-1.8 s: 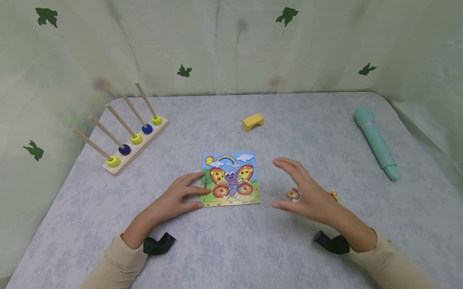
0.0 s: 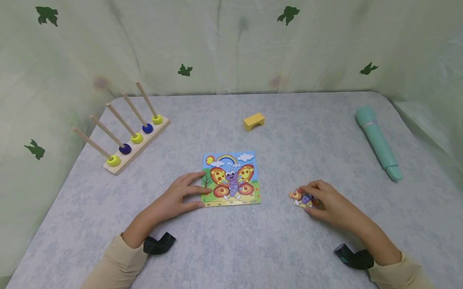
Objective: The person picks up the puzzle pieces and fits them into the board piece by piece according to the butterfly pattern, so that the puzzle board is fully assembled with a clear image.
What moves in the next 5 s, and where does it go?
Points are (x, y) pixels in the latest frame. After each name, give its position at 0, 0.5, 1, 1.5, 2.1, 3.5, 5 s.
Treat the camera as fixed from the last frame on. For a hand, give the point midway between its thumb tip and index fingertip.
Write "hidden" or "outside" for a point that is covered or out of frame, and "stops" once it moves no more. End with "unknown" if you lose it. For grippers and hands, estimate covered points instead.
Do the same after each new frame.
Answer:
butterfly body puzzle piece: (302, 198) (286, 189) (233, 190) stops
red butterfly wing puzzle piece: (332, 200) (332, 200) (332, 200) (332, 200) (332, 200) (332, 200) (289, 190)
right hand: (297, 199) (277, 190) (230, 190) (222, 192) (236, 185) (324, 198) (287, 191)

